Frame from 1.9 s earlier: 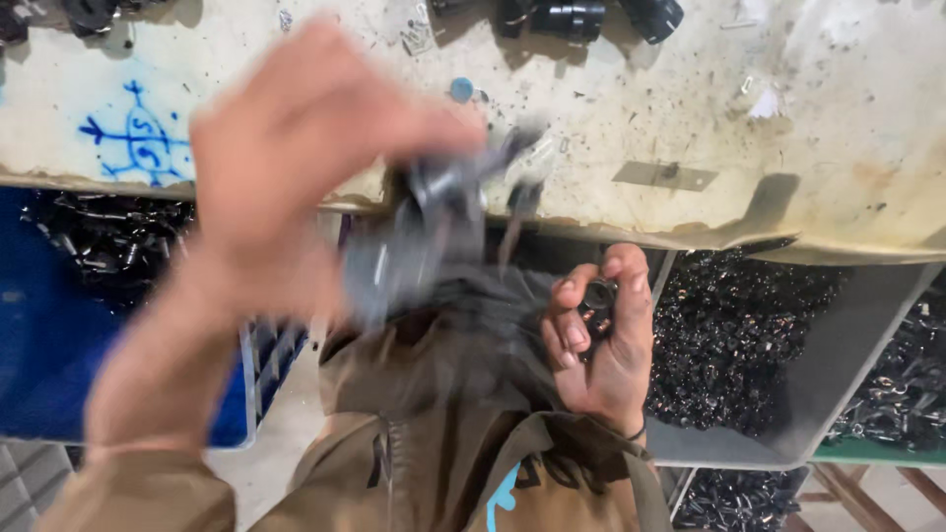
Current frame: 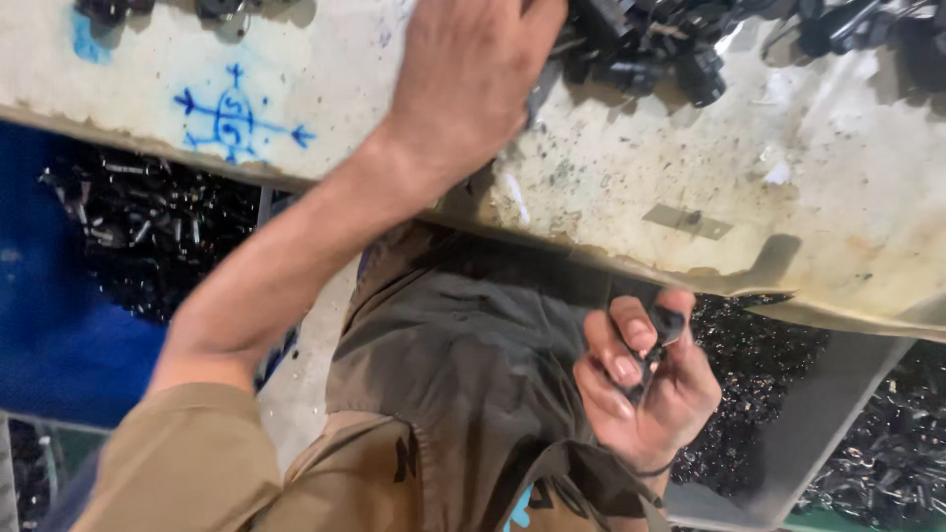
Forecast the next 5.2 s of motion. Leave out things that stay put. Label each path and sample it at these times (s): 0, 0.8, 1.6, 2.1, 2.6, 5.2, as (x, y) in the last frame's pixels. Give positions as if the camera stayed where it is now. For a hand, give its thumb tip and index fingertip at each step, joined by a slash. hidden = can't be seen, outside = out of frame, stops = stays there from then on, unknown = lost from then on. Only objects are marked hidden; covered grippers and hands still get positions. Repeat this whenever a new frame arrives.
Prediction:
small black cylindrical part: (661, 328) hidden hidden (664, 306) (636, 342) (609, 327)
left hand: (501, 60)/(535, 16) (554, 414)/(638, 278) (549, 459)/(625, 262) (285, 297)/(302, 180) outside (396, 140)/(358, 59)
right hand: (683, 330)/(673, 312) (603, 362)/(620, 346) (565, 382)/(602, 368) (734, 291)/(666, 266) (670, 350)/(649, 306) (631, 357)/(630, 325)

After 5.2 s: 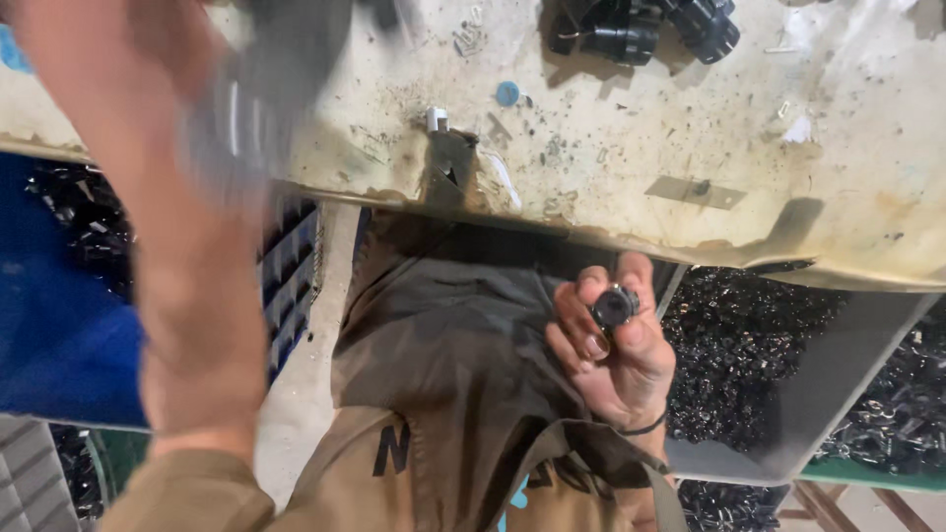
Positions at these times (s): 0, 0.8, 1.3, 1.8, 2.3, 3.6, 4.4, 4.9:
small black cylindrical part: (613, 307) (602, 299) (595, 294) (666, 297) hidden (646, 296) (638, 281) (633, 271)
black ignition lock with keys: (613, 40) (613, 40) (613, 40) (613, 40) (613, 40) (502, 271) hidden hidden
left hand: (361, 128)/(303, 38) (505, 401)/(614, 260) (494, 72)/outside (562, 301)/(560, 239) (522, 441)/(648, 299) (553, 306)/(545, 269) (546, 395)/(638, 255) (315, 260)/(276, 163)
right hand: (638, 338)/(636, 304) (547, 385)/(544, 343) (633, 290)/(584, 259) (694, 319)/(691, 273) (587, 397)/(593, 375) (674, 314)/(667, 288) (582, 355)/(598, 333) (681, 277)/(647, 237)

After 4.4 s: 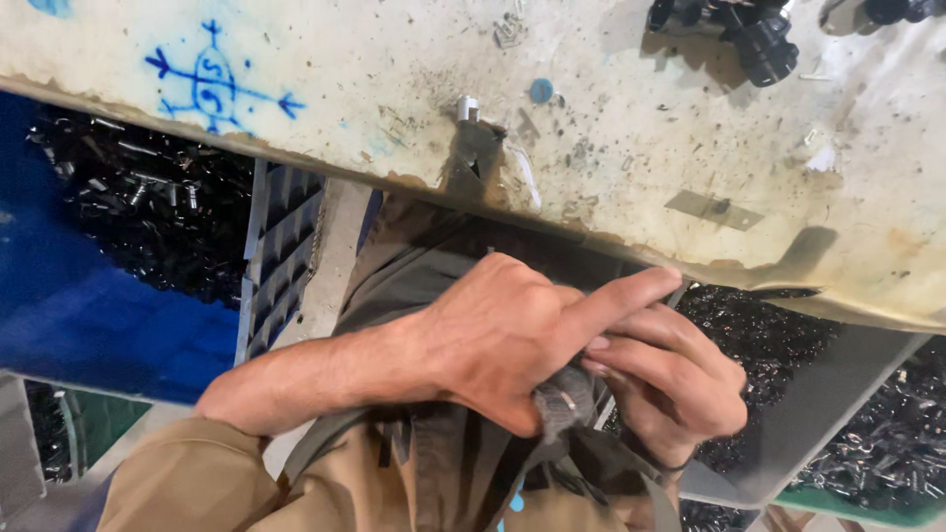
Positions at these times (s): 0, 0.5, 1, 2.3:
small black cylindrical part: (650, 293) (646, 283) (664, 329) (667, 296)
black ignition lock with keys: (764, 49) (764, 49) (764, 49) (638, 52)
black ignition lock with keys: (677, 13) (677, 13) (651, 26) hidden
left hand: (546, 399)/(656, 267) (329, 238)/(304, 133) (624, 105)/(647, 24) (611, 131)/(690, 65)
right hand: (587, 362)/(606, 342) (694, 294)/(665, 250) (716, 340)/(670, 301) (708, 305)/(676, 271)

